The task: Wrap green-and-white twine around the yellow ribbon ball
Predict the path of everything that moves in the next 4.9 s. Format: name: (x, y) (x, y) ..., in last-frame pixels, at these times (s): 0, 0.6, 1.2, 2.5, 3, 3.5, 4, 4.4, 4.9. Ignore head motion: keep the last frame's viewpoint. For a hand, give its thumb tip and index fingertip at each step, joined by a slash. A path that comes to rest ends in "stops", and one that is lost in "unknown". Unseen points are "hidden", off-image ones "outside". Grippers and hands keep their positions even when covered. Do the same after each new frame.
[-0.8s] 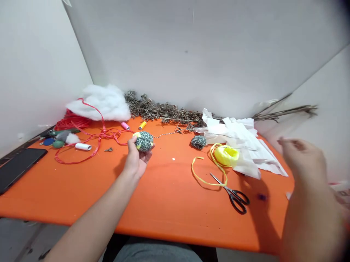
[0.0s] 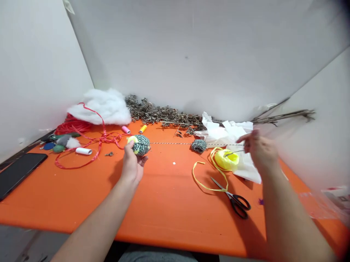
twine-wrapped yellow ribbon ball: (141, 146) (160, 155) (161, 156) (160, 156) (164, 156) stops
green-and-white twine strand: (189, 144) (195, 158) (172, 158) stops
left hand: (133, 140)/(138, 140) (161, 150)/(160, 150) (156, 148)/(161, 150) (152, 147)/(163, 149) (165, 154)/(165, 151) (165, 154)/(164, 151) (168, 157)/(166, 151) (166, 155)/(164, 152) (163, 152)/(164, 153)
right hand: (253, 129)/(237, 143) (164, 160)/(168, 145) (172, 159)/(170, 162) (170, 161)/(171, 165) (169, 161)/(173, 166) (172, 159)/(174, 165) (170, 161)/(173, 166) (173, 159)/(174, 164) (174, 158)/(174, 163)

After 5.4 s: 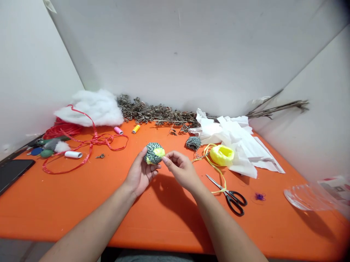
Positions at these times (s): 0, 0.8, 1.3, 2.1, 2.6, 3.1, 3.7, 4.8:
left hand: (148, 148)/(155, 152) (149, 148)/(157, 152) (152, 149)/(158, 153) (149, 146)/(158, 153) (152, 150)/(156, 150) (152, 149)/(156, 151) (152, 149)/(155, 151) (157, 157)/(155, 151)

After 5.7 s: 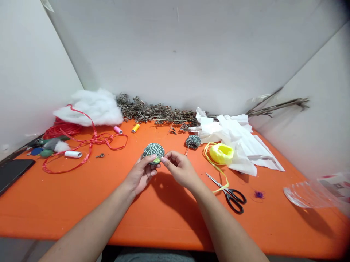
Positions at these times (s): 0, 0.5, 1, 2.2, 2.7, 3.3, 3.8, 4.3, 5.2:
left hand: (158, 156)/(155, 155) (158, 157)/(156, 153) (157, 155)/(155, 153) (152, 150)/(155, 152) (151, 150)/(154, 151) (149, 149)/(155, 150) (148, 148)/(155, 148) (154, 149)/(158, 152) (154, 151)/(159, 153)

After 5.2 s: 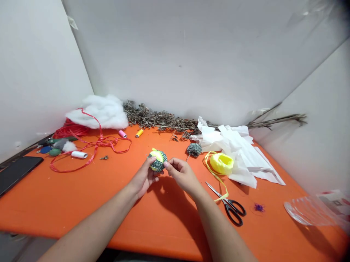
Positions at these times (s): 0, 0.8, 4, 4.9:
twine-wrapped yellow ribbon ball: (158, 161) (160, 160) (128, 143) (136, 146)
green-and-white twine strand: (166, 163) (166, 163) (180, 169) (175, 138)
left hand: (157, 157)/(161, 159) (159, 157)/(162, 157) (127, 139)/(126, 140) (135, 142)/(137, 142)
right hand: (164, 162)/(167, 171) (164, 163)/(169, 172) (295, 129)/(287, 117) (214, 125)/(204, 123)

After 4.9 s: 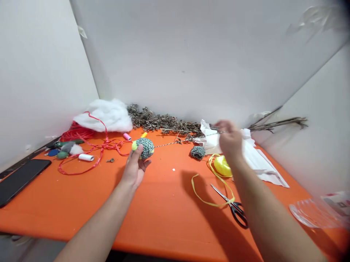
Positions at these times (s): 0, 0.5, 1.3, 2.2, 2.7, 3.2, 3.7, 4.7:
twine-wrapped yellow ribbon ball: (144, 148) (149, 152) (154, 155) (159, 158) (161, 158) (157, 156) stops
green-and-white twine strand: (180, 141) (176, 147) (168, 159) (168, 163) (169, 163) stops
left hand: (144, 145)/(144, 145) (148, 147)/(147, 147) (154, 151)/(152, 151) (165, 159)/(160, 155) (162, 159)/(163, 156) (156, 153)/(156, 152) stops

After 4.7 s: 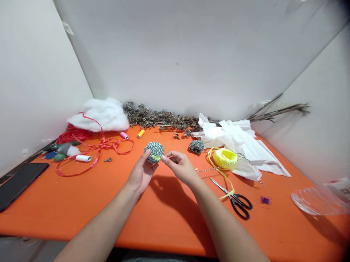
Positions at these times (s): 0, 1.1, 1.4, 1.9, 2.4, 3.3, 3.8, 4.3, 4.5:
twine-wrapped yellow ribbon ball: (154, 152) (156, 156) (155, 157) stops
left hand: (150, 149)/(153, 149) (160, 157)/(154, 148) (157, 156)/(155, 151) (155, 154)/(154, 146) (161, 162)/(154, 149) (160, 159)/(155, 148) (155, 161)/(156, 153) (152, 159)/(156, 154) (151, 160)/(156, 153)
right hand: (161, 157)/(163, 162) (162, 158)/(165, 164) (163, 157)/(166, 163) (166, 154)/(169, 161) (165, 155)/(169, 161) (163, 158)/(166, 164) (168, 161)/(171, 166) (169, 157)/(171, 163) (168, 158)/(171, 163)

